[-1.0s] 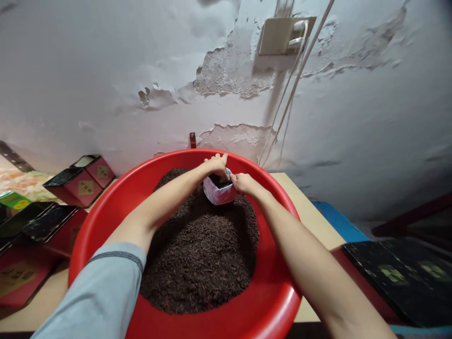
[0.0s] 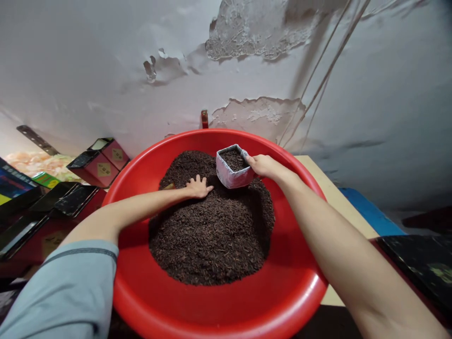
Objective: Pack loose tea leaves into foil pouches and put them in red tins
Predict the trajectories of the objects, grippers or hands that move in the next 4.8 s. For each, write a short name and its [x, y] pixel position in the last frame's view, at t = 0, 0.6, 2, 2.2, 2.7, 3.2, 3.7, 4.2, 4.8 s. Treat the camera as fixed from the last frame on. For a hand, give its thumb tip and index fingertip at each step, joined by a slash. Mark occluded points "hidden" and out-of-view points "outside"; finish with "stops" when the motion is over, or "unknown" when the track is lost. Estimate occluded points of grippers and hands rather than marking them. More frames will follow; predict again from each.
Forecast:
left hand: [213, 187]/[205, 181] [219, 190]/[210, 191] [244, 130]/[244, 139] [245, 134]/[248, 137] [245, 142]/[251, 142] [205, 160]/[211, 156] [215, 191]/[208, 191] [215, 173]/[211, 178] [247, 130]/[245, 139]
right hand: [244, 156]/[250, 168] [245, 156]/[250, 167] [244, 156]/[248, 169] [246, 157]/[248, 169] [246, 156]/[248, 168] [244, 156]/[249, 169] [245, 157]/[249, 170] [244, 155]/[246, 164] [250, 156]/[243, 151]

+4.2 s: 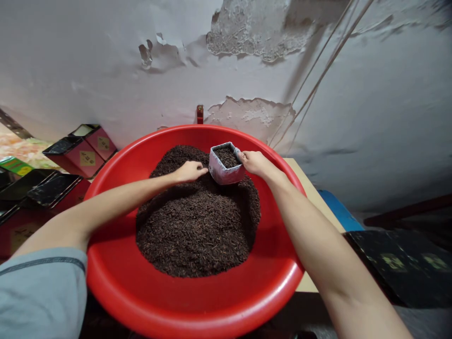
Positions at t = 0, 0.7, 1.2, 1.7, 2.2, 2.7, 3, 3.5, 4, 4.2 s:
left hand: [207, 169]/[203, 174] [240, 128]/[238, 137] [219, 132]/[224, 129] [209, 196]/[200, 192] [207, 194]/[201, 192] [208, 194]/[201, 194] [207, 194]/[202, 193] [208, 151]/[205, 159] [236, 125]/[235, 137] [233, 124]/[235, 136]
right hand: [236, 153]/[237, 162] [242, 154]/[235, 149] [232, 155]/[224, 151] [233, 162]/[221, 162] [235, 162]/[217, 159] [230, 158]/[216, 151] [229, 156]/[218, 149] [237, 158]/[231, 142] [234, 154]/[236, 143] [239, 149]/[233, 142]

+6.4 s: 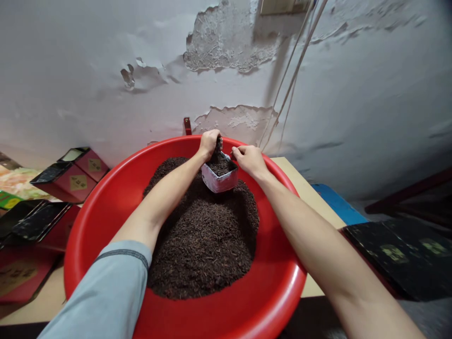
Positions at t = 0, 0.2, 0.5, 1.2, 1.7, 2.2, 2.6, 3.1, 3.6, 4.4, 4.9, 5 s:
left hand: [218, 133]/[219, 137] [218, 132]/[217, 135] [212, 134]/[216, 130] [202, 217]/[195, 212] [202, 217]/[197, 214] [198, 210]/[192, 212] [219, 145]/[213, 153] [235, 134]/[234, 143] [229, 132]/[232, 135] [214, 141]/[224, 137] [201, 225]/[198, 208] [196, 226]/[196, 215]
right hand: [232, 148]/[231, 158] [231, 150]/[230, 159] [218, 156]/[212, 154] [204, 171]/[202, 161] [208, 168]/[208, 159] [217, 152]/[214, 157] [236, 133]/[230, 152] [245, 127]/[233, 149] [243, 140]/[236, 148] [222, 164]/[227, 157] [220, 161]/[228, 151] [223, 158]/[231, 150]

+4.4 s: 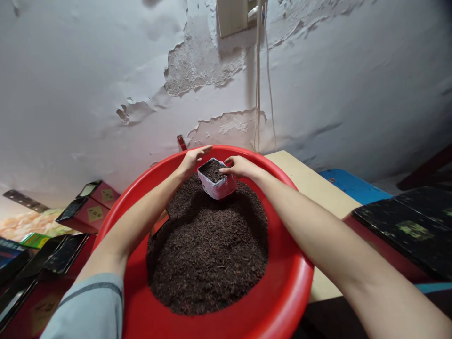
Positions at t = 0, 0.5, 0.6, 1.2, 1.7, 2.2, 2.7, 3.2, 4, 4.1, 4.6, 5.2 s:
red square tea tin: [217, 183] [217, 183] [217, 183] [217, 183] [217, 183] [217, 183] [217, 183] [217, 183] [217, 183] [217, 183] [216, 182] [174, 193]
translucent white liner pouch: [217, 180] [217, 180] [217, 180] [217, 180] [217, 180] [217, 180] [217, 180] [217, 180] [217, 180] [216, 182] [216, 179] [180, 187]
left hand: [204, 153]/[214, 147] [208, 235]/[204, 219] [204, 237]/[204, 226] [210, 163]/[213, 161] [202, 184]/[195, 189] [194, 237]/[196, 234] [202, 182]/[204, 180] [207, 165]/[211, 161] [201, 167]/[207, 164] [202, 168]/[207, 164] [186, 182]/[189, 175] [156, 180]/[168, 191]
right hand: [218, 172]/[223, 164] [215, 169]/[222, 159] [218, 166]/[225, 157] [224, 166]/[226, 156] [221, 165]/[223, 158] [215, 170]/[222, 161] [221, 160]/[227, 154] [222, 160]/[226, 157] [217, 162]/[222, 157] [206, 173]/[219, 154] [210, 183]/[218, 156] [176, 197]/[171, 170]

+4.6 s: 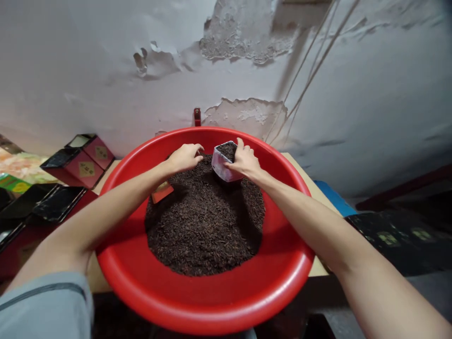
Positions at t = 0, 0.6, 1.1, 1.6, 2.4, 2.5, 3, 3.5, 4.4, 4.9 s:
red square tea tin: [227, 165] [184, 167] [187, 172] [185, 177] [185, 177] [185, 177] [185, 177] [185, 177] [193, 167] [193, 172]
translucent white liner pouch: [226, 162] [187, 162] [191, 168] [191, 164] [187, 149] [186, 149] [185, 148] [185, 152] [188, 149] [199, 153]
left hand: [201, 157]/[203, 151] [167, 148]/[177, 163] [180, 173]/[176, 173] [174, 169]/[170, 166] [164, 146]/[170, 142] [157, 146]/[165, 140] [146, 135]/[150, 128] [181, 158]/[183, 157] [205, 182]/[180, 151] [194, 178]/[195, 143]
right hand: [224, 164]/[237, 139] [190, 170]/[188, 141] [189, 153]/[196, 135] [204, 167]/[203, 162] [210, 141]/[205, 139] [211, 137]/[205, 136] [221, 128]/[221, 113] [179, 168]/[177, 152] [189, 146]/[194, 148] [204, 151]/[199, 150]

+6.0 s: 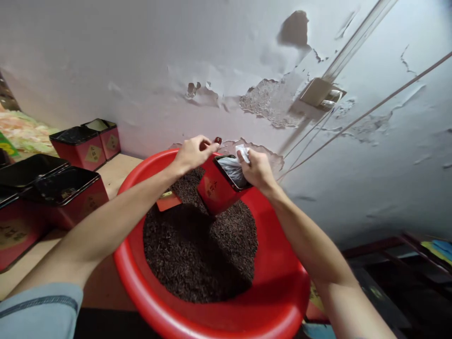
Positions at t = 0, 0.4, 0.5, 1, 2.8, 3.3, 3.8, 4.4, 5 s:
red square tea tin: [222, 186] [208, 196] [208, 195] [207, 198] [205, 196] [205, 196] [205, 196] [203, 194] [276, 160]
translucent white liner pouch: [234, 168] [215, 179] [214, 179] [217, 182] [218, 184] hidden hidden hidden hidden
black tin lid: hidden hidden hidden hidden [208, 174] [212, 177] [212, 179] [215, 181] [279, 144]
left hand: [221, 157]/[215, 152] [206, 198]/[215, 162] [203, 197]/[216, 166] [209, 193]/[219, 186] [211, 167]/[210, 170] [214, 170]/[214, 171] [214, 171]/[209, 173] [226, 184]/[219, 169] [265, 182]/[276, 119]
right hand: [235, 151]/[245, 163] [221, 173]/[223, 177] [222, 183]/[222, 183] [227, 192]/[214, 190] [215, 188]/[211, 180] [214, 185]/[220, 172] [220, 177]/[219, 171] [207, 211]/[217, 174] [262, 178]/[290, 124]

